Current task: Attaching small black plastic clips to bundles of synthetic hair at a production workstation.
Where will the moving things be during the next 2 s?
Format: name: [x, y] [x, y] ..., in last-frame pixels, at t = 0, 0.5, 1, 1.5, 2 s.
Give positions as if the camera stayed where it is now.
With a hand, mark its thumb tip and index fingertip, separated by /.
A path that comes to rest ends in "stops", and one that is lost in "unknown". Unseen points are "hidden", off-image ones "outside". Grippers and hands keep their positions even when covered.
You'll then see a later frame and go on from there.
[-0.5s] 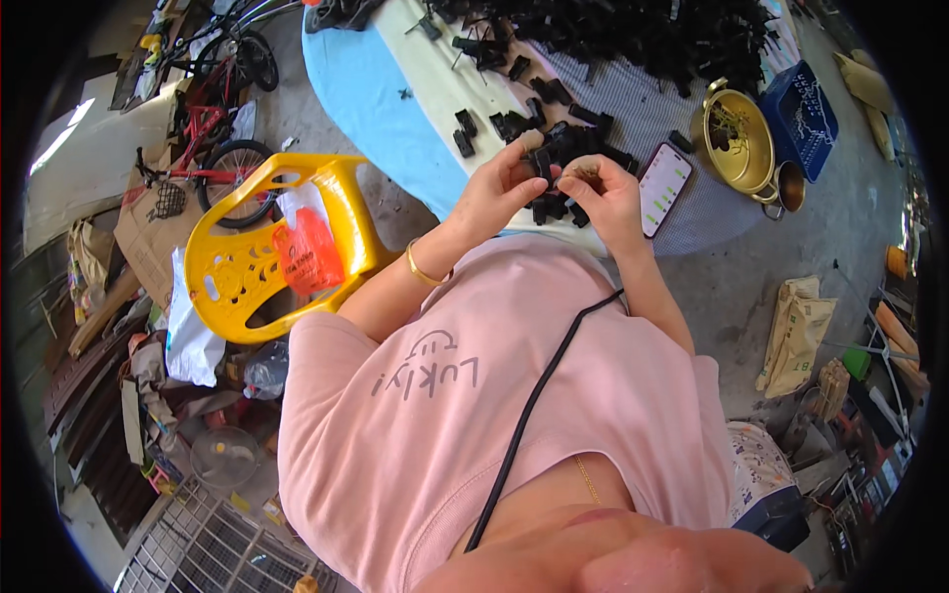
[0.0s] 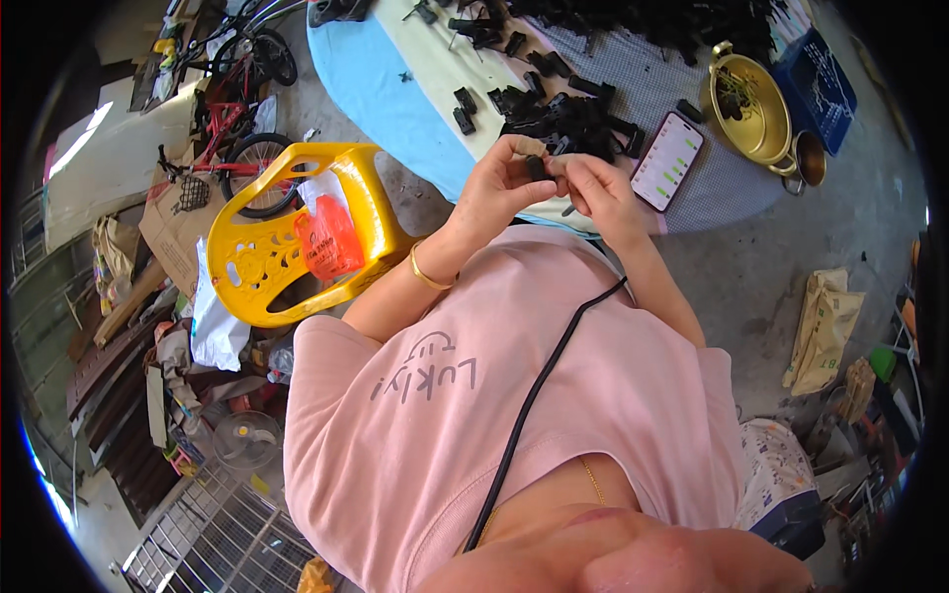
small black plastic clip: [535, 168] [505, 156] [508, 160] [518, 191] [518, 157]
left hand: [553, 189]/[546, 156] [513, 174]/[513, 150] [507, 179]/[521, 128] [498, 203]/[519, 182] [514, 171]/[519, 148]
right hand: [572, 165]/[553, 168] [523, 171]/[513, 169] [511, 171]/[522, 161] [535, 184]/[535, 172] [534, 173]/[530, 171]

